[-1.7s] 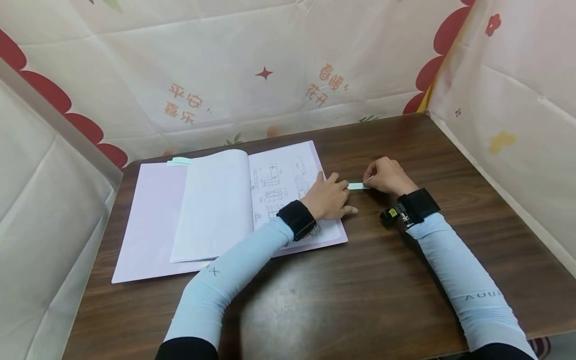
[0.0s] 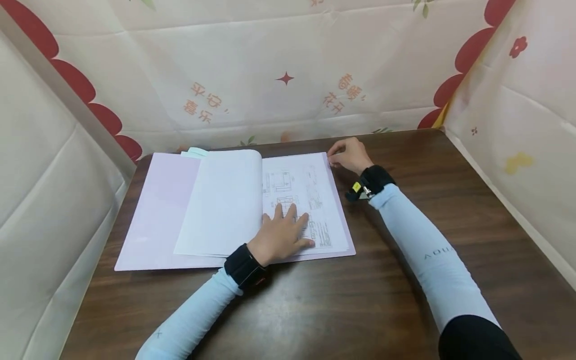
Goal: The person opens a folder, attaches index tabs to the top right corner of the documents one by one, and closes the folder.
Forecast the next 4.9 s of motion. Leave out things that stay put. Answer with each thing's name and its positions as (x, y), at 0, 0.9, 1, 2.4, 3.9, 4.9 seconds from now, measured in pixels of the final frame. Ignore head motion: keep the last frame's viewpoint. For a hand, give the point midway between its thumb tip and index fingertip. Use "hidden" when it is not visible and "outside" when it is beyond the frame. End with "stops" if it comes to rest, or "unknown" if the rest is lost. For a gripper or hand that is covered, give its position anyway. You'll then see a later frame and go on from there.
white sheet with technical drawing: (301, 200) (301, 200) (301, 200) (301, 200) (297, 195) (272, 185)
light blue index tab: (332, 157) (318, 154) (317, 154) (321, 157) (203, 157) (203, 157)
right hand: (338, 158) (325, 153) (324, 152) (333, 154) (325, 221) (333, 233)

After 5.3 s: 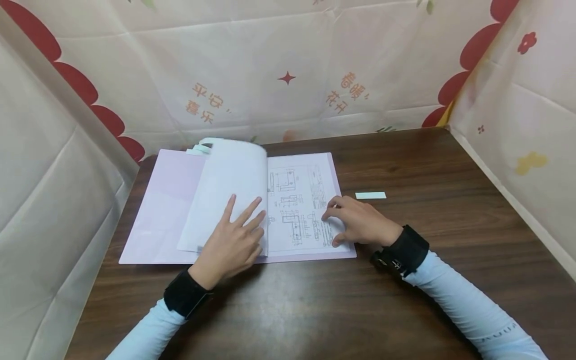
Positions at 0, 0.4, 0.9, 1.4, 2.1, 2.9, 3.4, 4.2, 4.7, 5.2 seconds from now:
light blue index tab: hidden hidden hidden hidden (369, 197) (386, 196) (410, 181) (351, 153) (330, 154) (328, 155)
left hand: (267, 235) (266, 236) (276, 230) (318, 216) (375, 213) (378, 215) (378, 210) (334, 231) stops
right hand: (337, 234) (338, 234) (341, 217) (374, 193) (381, 193) (401, 190) (409, 188) (352, 158) (335, 152) (333, 156)

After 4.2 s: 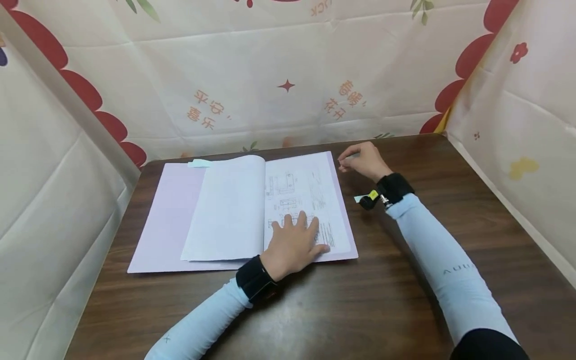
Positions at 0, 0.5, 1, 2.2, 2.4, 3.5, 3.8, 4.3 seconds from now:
lilac document folder: (246, 212) (246, 212) (246, 212) (246, 212) (246, 212) (246, 212) (242, 210) (254, 204)
white sheet with technical drawing: (229, 209) (229, 209) (229, 209) (229, 209) (229, 209) (229, 209) (229, 209) (237, 196)
light blue index tab: (348, 158) (328, 159) (326, 160) (331, 162) stops
left hand: (331, 235) (331, 239) (331, 240) (327, 243) (327, 242) (143, 213) (141, 217) (200, 180)
right hand: (350, 163) (333, 157) (332, 161) (336, 157) (334, 185) (336, 235) stops

